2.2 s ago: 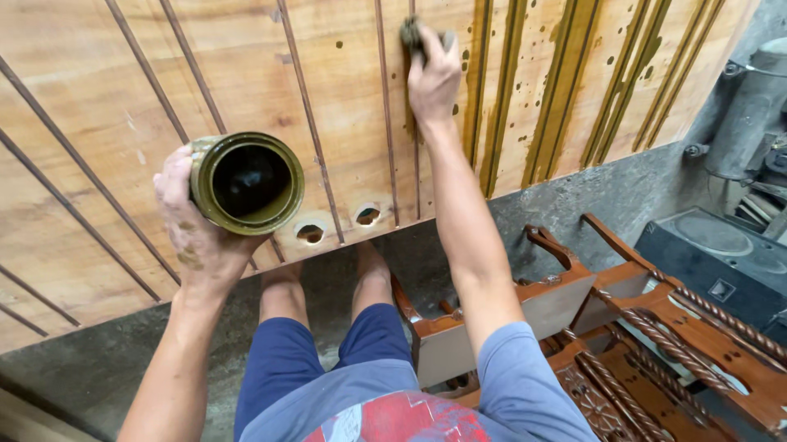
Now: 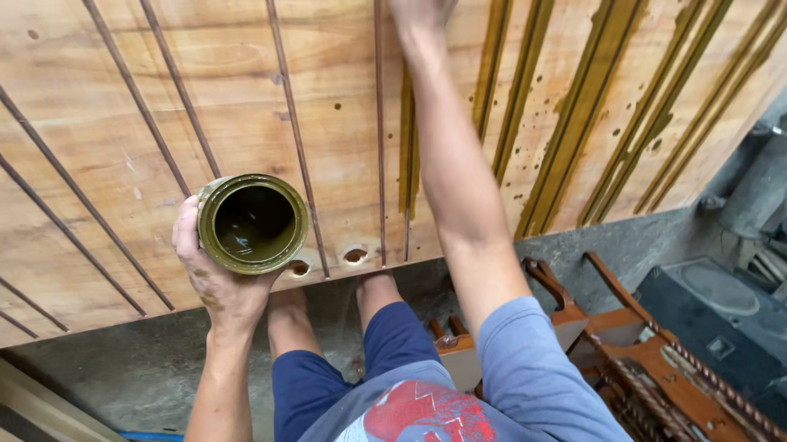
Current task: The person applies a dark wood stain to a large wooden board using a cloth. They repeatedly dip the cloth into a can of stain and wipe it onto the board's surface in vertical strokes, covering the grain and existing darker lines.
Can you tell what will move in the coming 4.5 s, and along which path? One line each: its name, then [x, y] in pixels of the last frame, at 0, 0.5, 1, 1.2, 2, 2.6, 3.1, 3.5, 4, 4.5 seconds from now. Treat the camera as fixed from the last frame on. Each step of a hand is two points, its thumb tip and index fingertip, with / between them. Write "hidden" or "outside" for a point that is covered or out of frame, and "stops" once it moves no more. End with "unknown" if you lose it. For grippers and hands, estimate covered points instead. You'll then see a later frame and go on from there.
open can of wood stain: [251, 223] [236, 251] [224, 248] [230, 258] [260, 282] [274, 283] [270, 285] [267, 277] [248, 274] [253, 279]
stain-soaked cloth: hidden [409, 49] [400, 115] [398, 134] [398, 243] [392, 255] [393, 234] [399, 259] [404, 145] [387, 227]
left hand: [298, 245]/[192, 210] [273, 268]/[180, 236] [268, 268]/[165, 236] [270, 272]/[175, 244] [281, 300]/[230, 271] [294, 300]/[249, 270] [288, 303]/[241, 280] [284, 299]/[236, 269] [276, 292]/[208, 270] [281, 288]/[207, 266]

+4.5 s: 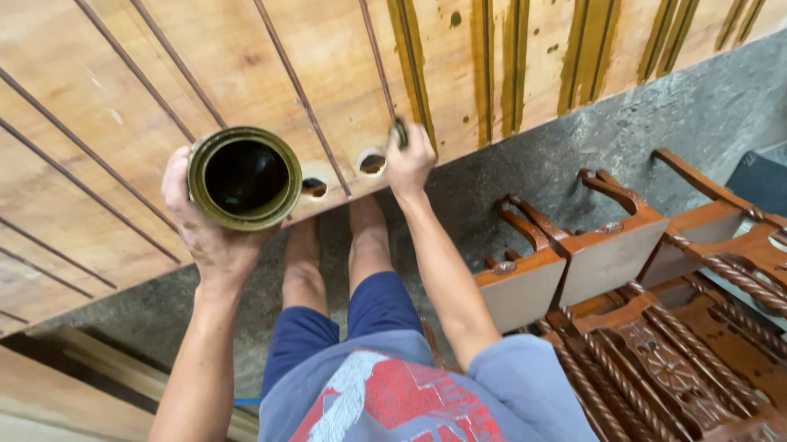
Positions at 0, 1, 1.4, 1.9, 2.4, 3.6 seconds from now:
open can of wood stain: [245, 178] [290, 167] [289, 165] [289, 153] [310, 138] [278, 163]
stain-soaked cloth: [401, 133] [360, 173] [321, 156] [365, 142] [363, 147] [408, 115]
left hand: [285, 194]/[180, 156] [308, 200]/[248, 147] [306, 194]/[261, 144] [312, 192]/[247, 129] [328, 170]/[290, 111] [299, 197]/[230, 144]
right hand: [397, 126]/[403, 123] [359, 180]/[360, 153] [313, 170]/[304, 155] [366, 153]/[365, 123] [368, 156]/[367, 130] [405, 123]/[418, 105]

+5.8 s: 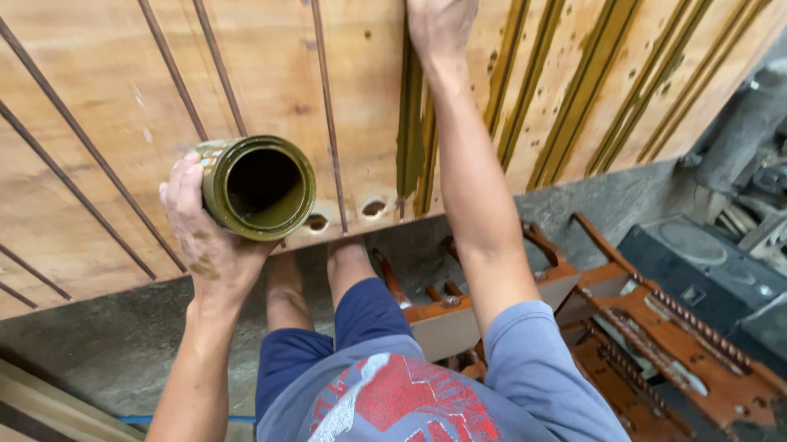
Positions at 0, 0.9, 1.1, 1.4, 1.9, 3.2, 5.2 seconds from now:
open can of wood stain: [256, 187] [236, 289] [248, 290] [255, 276] [227, 271] [188, 293] [117, 225]
stain-soaked cloth: hidden [409, 199] [404, 203] [391, 218] [348, 195] [352, 178] [317, 19]
left hand: [284, 208]/[195, 166] [259, 301]/[190, 293] [272, 296]/[206, 287] [283, 285]/[208, 273] [260, 279]/[172, 267] [219, 302]/[133, 293] [173, 241]/[27, 220]

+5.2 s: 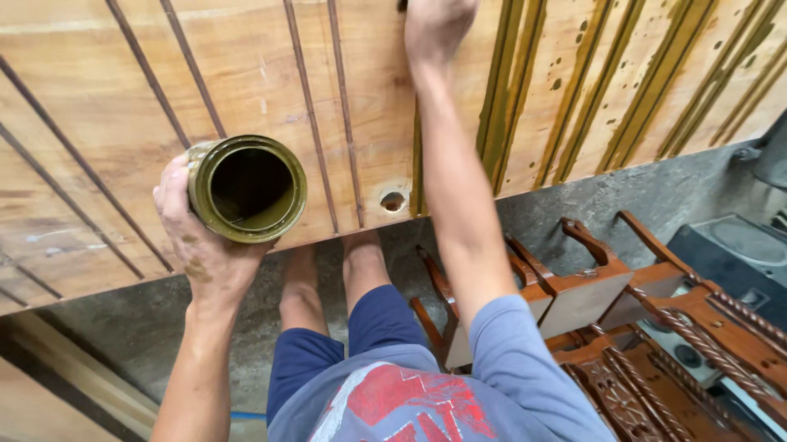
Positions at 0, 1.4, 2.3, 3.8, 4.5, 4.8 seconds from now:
open can of wood stain: [247, 188] [228, 100] [230, 102] [214, 87] [264, 307] [266, 387]
stain-soaked cloth: [403, 5] outside hidden hidden [476, 237] [563, 259]
left hand: [285, 208]/[186, 174] [285, 129]/[136, 58] [285, 131]/[146, 65] [279, 129]/[136, 66] [308, 322]/[207, 308] [311, 393]/[212, 396]
right hand: [426, 2]/outside outside outside unknown

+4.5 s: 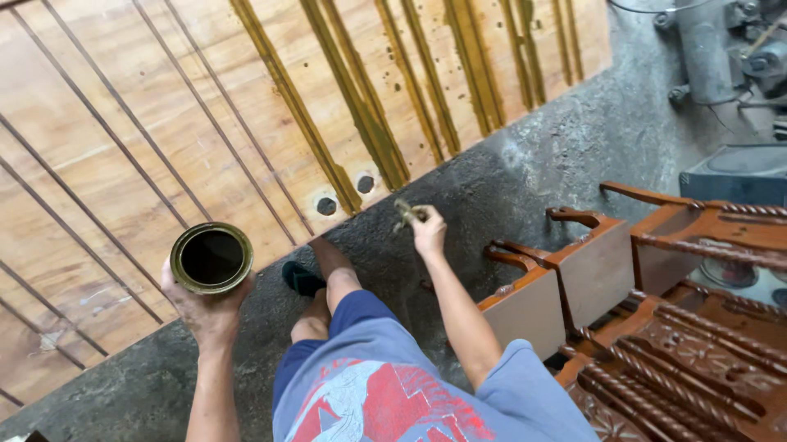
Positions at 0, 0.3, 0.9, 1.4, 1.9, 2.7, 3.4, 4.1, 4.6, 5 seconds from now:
open can of wood stain: [211, 258] [220, 305] [268, 314] [322, 279] [333, 281] [373, 251] [367, 229] [377, 210] [361, 208] [255, 221]
stain-soaked cloth: [408, 215] [462, 192] [516, 168] [490, 137] [458, 163] [379, 233] [403, 191] [394, 196] [388, 171] [295, 205]
left hand: [253, 272]/[169, 256] [263, 318]/[179, 307] [308, 320]/[226, 323] [360, 286]/[284, 291] [364, 286]/[294, 296] [391, 268]/[349, 251] [387, 244]/[337, 223] [390, 233]/[349, 201] [381, 229]/[322, 205] [284, 241]/[199, 218]
right hand: [406, 214]/[412, 208] [465, 195]/[469, 186] [536, 162]/[525, 145] [502, 136]/[494, 113] [470, 159]/[458, 140] [387, 233]/[377, 233] [406, 190]/[393, 171] [405, 201]/[389, 196] [394, 189]/[380, 153] [308, 216]/[281, 202]

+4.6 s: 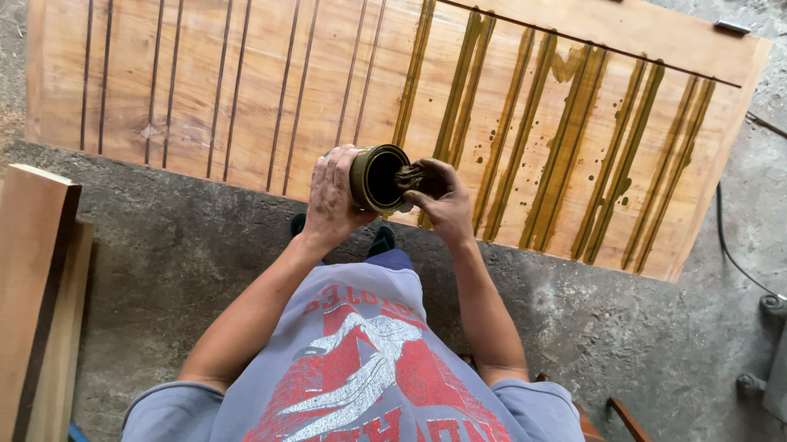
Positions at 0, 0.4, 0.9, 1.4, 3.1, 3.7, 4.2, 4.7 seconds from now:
open can of wood stain: [376, 178] [313, 138] [270, 67] [267, 78] [251, 67] [232, 105] [231, 118] [231, 119]
stain-soaked cloth: [414, 177] [342, 148] [334, 116] [373, 118] [393, 77] [368, 177] [349, 216] [337, 194]
left hand: [379, 209]/[354, 150] [318, 168]/[286, 107] [279, 98]/[250, 34] [278, 104]/[249, 49] [266, 94]/[231, 38] [245, 135]/[212, 80] [246, 143]/[214, 89] [245, 147]/[214, 94]
right hand: [409, 190]/[420, 163] [344, 161]/[336, 138] [331, 117]/[340, 105] [371, 122]/[376, 115] [395, 91]/[394, 79] [365, 194]/[367, 181] [346, 221]/[350, 212] [337, 202]/[339, 191]

